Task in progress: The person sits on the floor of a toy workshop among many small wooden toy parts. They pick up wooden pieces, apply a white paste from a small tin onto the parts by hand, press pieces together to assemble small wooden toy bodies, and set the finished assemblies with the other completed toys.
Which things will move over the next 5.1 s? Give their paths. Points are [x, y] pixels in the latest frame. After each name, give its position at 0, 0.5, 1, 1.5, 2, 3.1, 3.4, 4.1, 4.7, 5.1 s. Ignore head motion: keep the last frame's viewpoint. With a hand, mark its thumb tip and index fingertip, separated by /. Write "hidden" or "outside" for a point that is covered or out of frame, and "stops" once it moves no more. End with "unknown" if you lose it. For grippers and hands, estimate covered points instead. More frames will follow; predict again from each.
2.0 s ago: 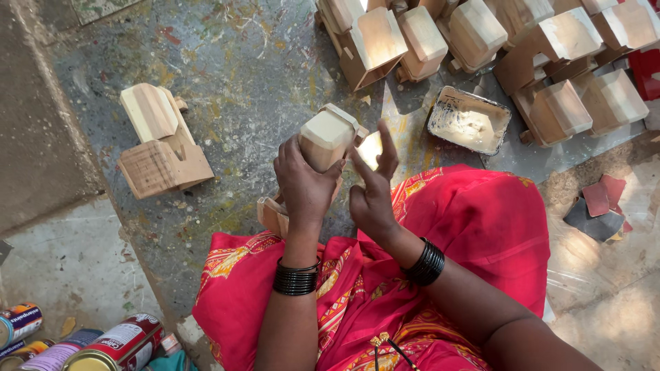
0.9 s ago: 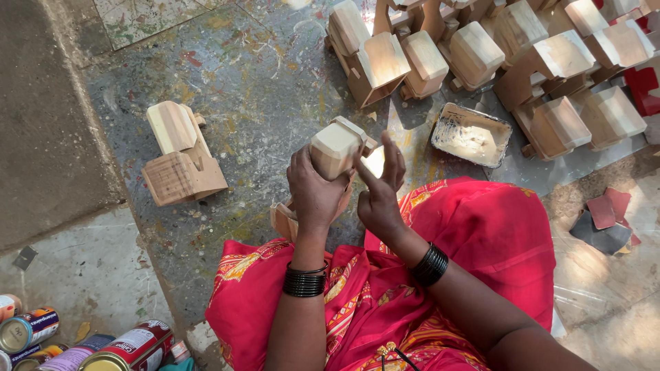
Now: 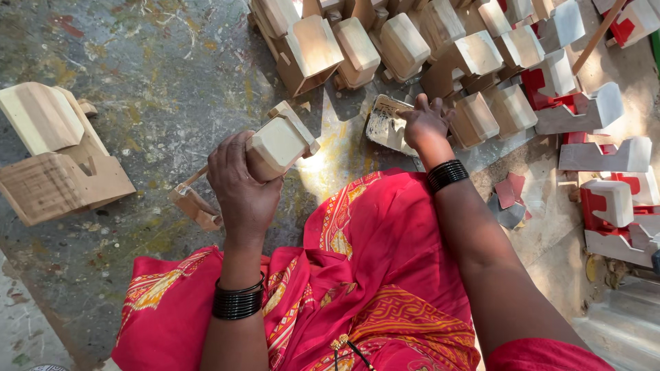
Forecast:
wooden toy vehicle body with paste-coated underside: [250, 170] [236, 162] [231, 156] [228, 158] [230, 157] [236, 157] [232, 161] [238, 166] [241, 170] [246, 175]
left hand: [287, 166]/[251, 133] [279, 167]/[253, 131] [277, 169]/[270, 136] [278, 168]/[267, 132] [278, 165]/[275, 134] [280, 165]/[279, 134] [278, 166]/[270, 135] [282, 169]/[266, 131] [281, 171]/[266, 133] [283, 164]/[259, 133]
right hand: [414, 127]/[397, 114] [402, 117]/[400, 100] [347, 160]/[327, 131] [360, 132]/[315, 115] [352, 128]/[314, 119] [332, 126]/[317, 132] [339, 125]/[315, 125] [355, 129]/[320, 128] [344, 118]/[309, 121] [360, 153]/[331, 149]

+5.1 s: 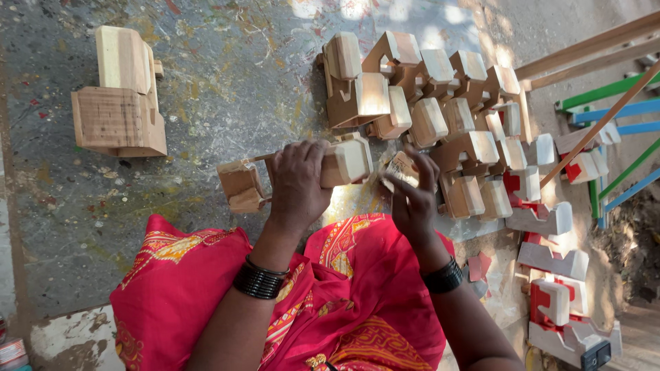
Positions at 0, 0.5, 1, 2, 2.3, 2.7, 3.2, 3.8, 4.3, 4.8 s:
wooden toy vehicle body with paste-coated underside: [297, 173] [309, 174] [298, 168] [269, 177] [257, 188] [248, 190] [251, 183] [231, 171] [231, 167] [246, 169]
left hand: [330, 175]/[324, 142] [333, 185]/[308, 147] [305, 153]/[280, 129] [196, 143]/[228, 139] [189, 151]/[223, 138] [183, 148]/[231, 138] [190, 142]/[235, 125] [178, 147]/[219, 129] [180, 138]/[202, 119] [187, 136]/[211, 118]
right hand: [397, 187]/[380, 174] [390, 196]/[371, 167] [445, 238]/[451, 226] [413, 248]/[425, 225] [372, 272]/[380, 235] [379, 279]/[354, 229] [325, 248]/[348, 181] [422, 201]/[407, 184] [412, 206]/[399, 190] [423, 198]/[432, 175]

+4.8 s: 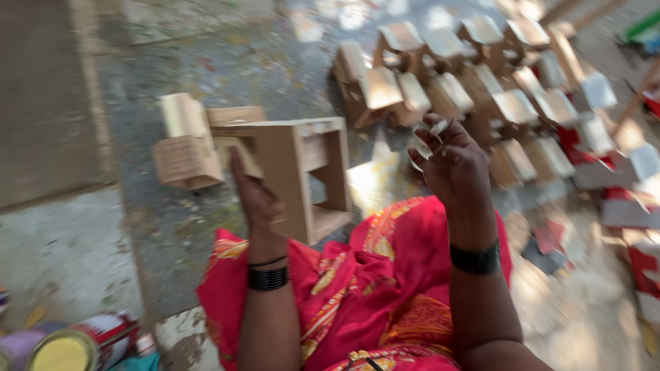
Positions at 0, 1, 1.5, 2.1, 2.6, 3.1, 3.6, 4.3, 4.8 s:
right hand: [438, 159]/[438, 135] [343, 170]/[307, 151] [325, 169]/[307, 128] [347, 168]/[345, 122] [351, 156]/[344, 132] [328, 163]/[336, 122] [324, 162]/[335, 115] [351, 159]/[354, 116] [409, 149]/[403, 128]

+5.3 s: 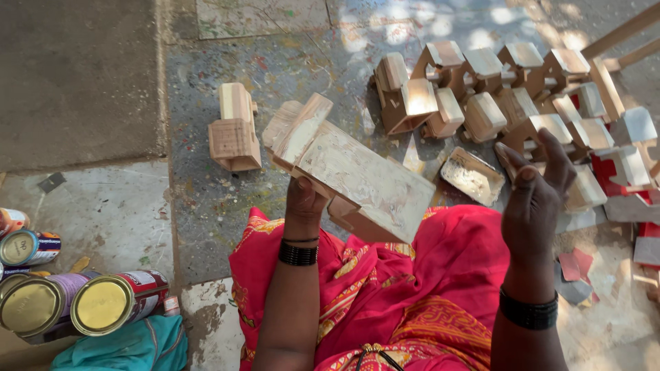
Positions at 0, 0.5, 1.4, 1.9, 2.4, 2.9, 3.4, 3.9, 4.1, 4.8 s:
wooden toy vehicle body with paste-coated underside: [349, 173] [344, 174] [339, 171] [339, 171] [326, 165] [365, 167] [503, 117] [443, 58] [383, 71] [364, 89]
left hand: [302, 183]/[319, 143] [304, 194]/[313, 146] [297, 192]/[312, 146] [299, 192]/[311, 148] [292, 183]/[301, 143] [372, 165]/[342, 129] [515, 131]/[509, 84] [464, 41]/[450, 13] [402, 49]/[389, 35] [381, 74]/[364, 64]
right hand: [527, 170]/[503, 150] [532, 209]/[448, 185] [463, 204]/[443, 164] [477, 217]/[435, 184] [508, 182]/[477, 162] [522, 169]/[491, 157] [512, 170]/[491, 160] [491, 167]/[482, 159] [486, 164]/[477, 157] [478, 161]/[467, 158]

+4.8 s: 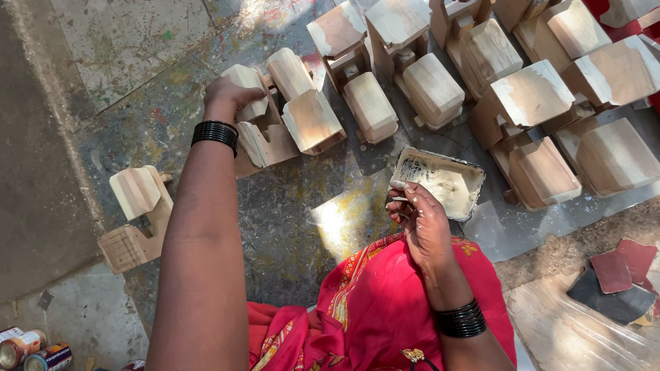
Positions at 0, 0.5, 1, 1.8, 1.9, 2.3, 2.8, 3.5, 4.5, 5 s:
wooden toy vehicle body with paste-coated underside: [256, 118] [248, 123] [248, 123] [244, 123] [239, 126] [242, 125] [251, 132] stops
wooden toy vehicle body with pale striped hood and brown roof: [136, 220] [136, 220] [136, 220] [136, 220] [136, 220] [136, 220] [136, 220] [167, 225] [222, 226] [212, 241]
left hand: [265, 93]/[246, 85] [150, 95]/[165, 110] [246, 182]/[246, 182] [269, 150]/[253, 131] [260, 151]/[242, 134] [280, 150]/[260, 132] [234, 214]/[226, 199] [168, 261]/[114, 279] [243, 263]/[181, 293] [232, 277]/[186, 289]
right hand: [412, 190]/[398, 185] [414, 196]/[400, 190] [410, 196]/[397, 190] [408, 195]/[395, 188] [407, 194]/[394, 188] [407, 194]/[393, 187] [418, 189]/[406, 183] [429, 211]/[422, 199] [413, 209]/[417, 194] [427, 206]/[416, 196]

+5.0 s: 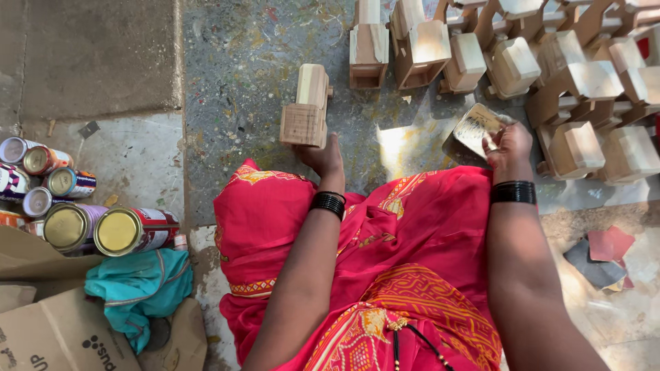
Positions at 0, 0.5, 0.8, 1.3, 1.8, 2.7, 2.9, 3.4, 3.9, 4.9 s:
wooden toy vehicle body with pale striped hood and brown roof: [306, 107] [318, 99] stops
left hand: [334, 123]/[290, 121] [308, 109]/[309, 110] [234, 87]/[234, 87] [224, 58]/[224, 54] [224, 54]/[225, 50] [221, 49]/[222, 47] [226, 52]/[230, 51] [230, 42]/[239, 50] [223, 37]/[235, 47] [225, 41]/[237, 45]
right hand: [507, 117]/[499, 109] [371, 145]/[364, 132] [362, 125]/[347, 109] [357, 126]/[338, 113] [359, 120]/[343, 108] [359, 111]/[339, 98] [363, 118]/[344, 109] [363, 129]/[342, 117] [355, 119]/[340, 115] [337, 118]/[341, 107]

